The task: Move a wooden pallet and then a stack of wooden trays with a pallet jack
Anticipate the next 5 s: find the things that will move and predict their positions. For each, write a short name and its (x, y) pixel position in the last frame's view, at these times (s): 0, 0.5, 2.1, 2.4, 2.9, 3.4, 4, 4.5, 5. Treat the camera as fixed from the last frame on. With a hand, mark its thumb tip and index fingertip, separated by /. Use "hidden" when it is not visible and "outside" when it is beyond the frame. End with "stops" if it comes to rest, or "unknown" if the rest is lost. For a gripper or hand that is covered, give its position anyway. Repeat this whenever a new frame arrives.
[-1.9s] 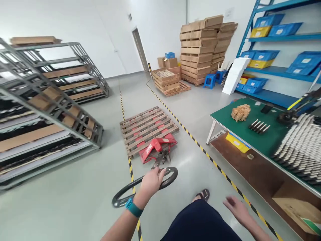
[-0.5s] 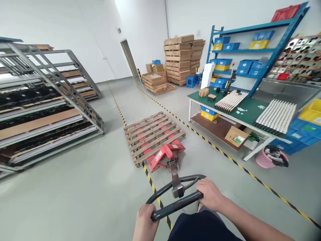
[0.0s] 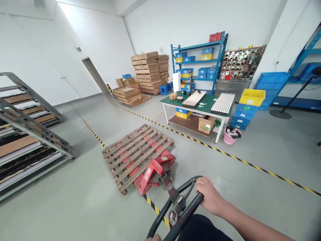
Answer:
red pallet jack: (158, 171) (177, 218) hidden hidden hidden outside (271, 201) (246, 150) (219, 128)
slatted wooden pallet: (138, 154) (143, 191) outside outside outside outside (215, 173) (209, 146) (193, 130)
right hand: (199, 195)/(197, 194) outside unknown

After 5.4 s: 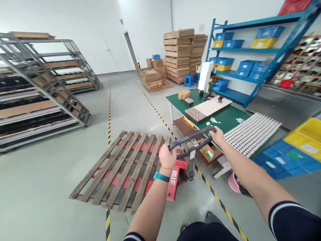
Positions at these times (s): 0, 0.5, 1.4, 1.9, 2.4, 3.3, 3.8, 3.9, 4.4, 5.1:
red pallet jack: (178, 169) (166, 137) (136, 117) (124, 108) (102, 107) (68, 100) (69, 98) (70, 98) (85, 104) (93, 101)
slatted wooden pallet: (125, 167) (131, 136) (99, 115) (101, 101) (65, 105) (40, 97) (45, 95) (46, 95) (61, 101) (73, 97)
left hand: (172, 147)/(171, 145) (154, 125)/(153, 124) (121, 110)/(120, 110) unknown
right hand: (211, 132)/(211, 133) (182, 111)/(181, 111) (143, 99)/(142, 98) (117, 98)/(118, 97) (101, 94)/(101, 94) (65, 91)/(73, 98) (80, 93)/(79, 97) (85, 93)/(83, 97) (117, 99)/(110, 104) (118, 99)/(113, 103)

